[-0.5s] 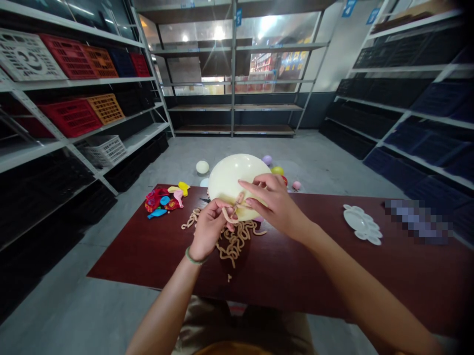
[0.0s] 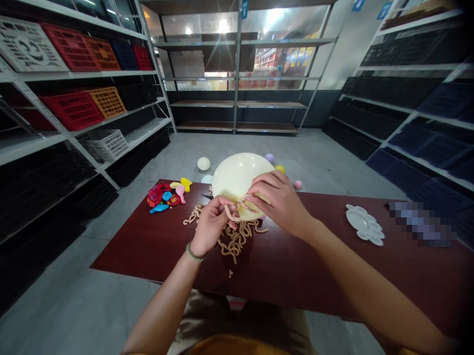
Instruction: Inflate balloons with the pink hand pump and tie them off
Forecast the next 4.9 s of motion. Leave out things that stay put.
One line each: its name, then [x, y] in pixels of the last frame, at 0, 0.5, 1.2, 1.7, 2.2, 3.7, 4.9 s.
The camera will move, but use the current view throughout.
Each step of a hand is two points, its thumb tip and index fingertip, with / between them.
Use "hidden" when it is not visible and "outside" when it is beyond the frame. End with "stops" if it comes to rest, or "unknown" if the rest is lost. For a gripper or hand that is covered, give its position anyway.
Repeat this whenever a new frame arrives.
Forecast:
cream inflated balloon: [241, 179] [236, 182] [249, 175] [262, 163] [264, 149] [250, 167] [250, 167]
pink uninflated balloon: [181, 192] [181, 192] [181, 192] [181, 192] [181, 192] [178, 193] [242, 199]
short tan cord piece: [230, 214] [231, 218] [252, 216] [263, 201] hidden hidden hidden
left hand: [237, 207]/[232, 208] [238, 209]/[232, 212] [247, 221]/[253, 222] [252, 224]/[257, 202] [256, 162]/[248, 151] [171, 194]/[173, 193] [241, 200]/[246, 201]
right hand: [249, 194]/[250, 199] [257, 196]/[256, 200] [272, 194]/[283, 174] [287, 179]/[295, 164] [287, 167]/[292, 162] [182, 196]/[181, 195] [247, 217]/[240, 214]

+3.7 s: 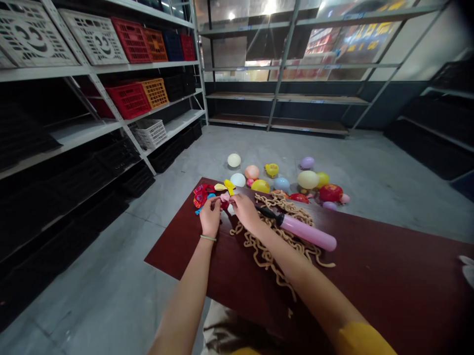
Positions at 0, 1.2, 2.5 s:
pink uninflated balloon: [225, 198] [312, 225] [240, 198]
pink hand pump: [302, 231] [302, 231] [294, 239]
left hand: [219, 199]/[220, 198] [318, 229]/[319, 229] [248, 199]/[245, 191]
right hand: [230, 202]/[228, 201] [321, 250]/[308, 243] [309, 253]/[300, 234]

